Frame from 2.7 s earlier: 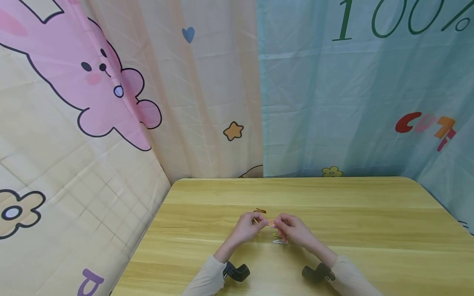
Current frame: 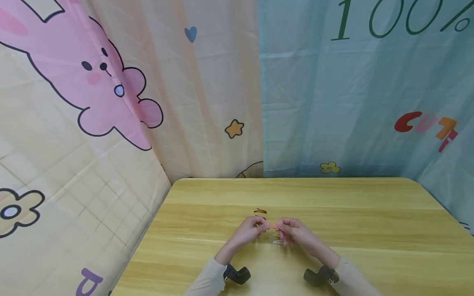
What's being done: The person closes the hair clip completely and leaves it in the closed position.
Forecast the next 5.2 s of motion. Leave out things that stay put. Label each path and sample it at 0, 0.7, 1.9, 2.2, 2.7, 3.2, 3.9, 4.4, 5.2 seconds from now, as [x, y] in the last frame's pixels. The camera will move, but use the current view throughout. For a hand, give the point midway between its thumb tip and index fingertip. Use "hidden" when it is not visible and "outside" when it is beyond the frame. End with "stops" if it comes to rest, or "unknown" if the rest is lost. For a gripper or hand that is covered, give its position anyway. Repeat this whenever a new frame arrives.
left hand: [268, 228] [267, 233] [264, 230] [263, 232] [264, 233] [263, 232] [258, 228] [253, 223] [251, 219]
right hand: [276, 231] [276, 232] [280, 223] [282, 220] [282, 221] [283, 221] [286, 222] [287, 228] [285, 230]

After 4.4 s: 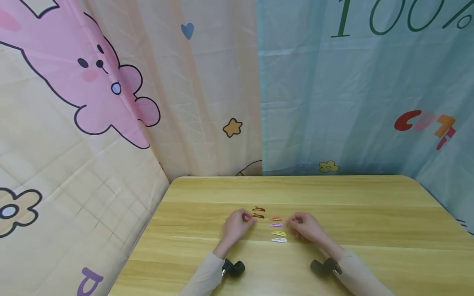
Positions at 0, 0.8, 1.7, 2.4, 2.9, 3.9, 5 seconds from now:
red snap hair clip: [258, 215] [258, 216] [258, 216] [258, 217] [261, 218] [262, 217] [270, 216]
left hand: [252, 220] [251, 216] [252, 219] [253, 217] [255, 219] [256, 221] [264, 220]
right hand: [287, 224] [285, 226] [283, 226] [282, 227] [282, 228] [280, 228] [276, 222]

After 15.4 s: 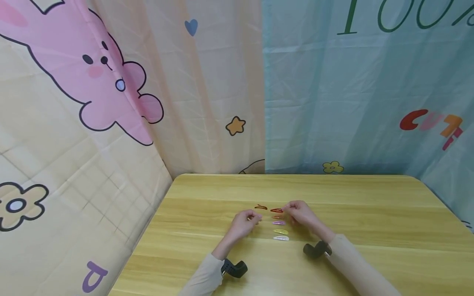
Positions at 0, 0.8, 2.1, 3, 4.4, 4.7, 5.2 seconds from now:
left hand: [260, 220] [260, 221] [251, 212] [255, 209] [256, 213] [257, 212] [260, 212]
right hand: [282, 211] [283, 214] [283, 213] [283, 218] [282, 223] [281, 223] [279, 221]

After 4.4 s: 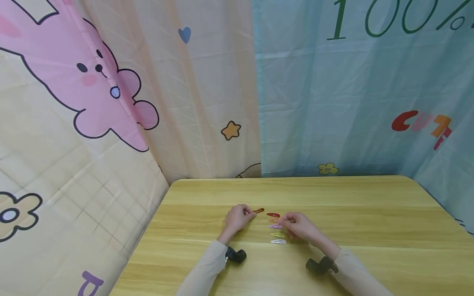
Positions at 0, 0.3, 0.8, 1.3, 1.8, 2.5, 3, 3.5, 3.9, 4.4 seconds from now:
brown snap hair clip: [258, 210] [259, 210] [262, 209] [268, 213] [269, 219] [270, 222] stops
left hand: [253, 216] [253, 215] [256, 215] [261, 220] [263, 224] stops

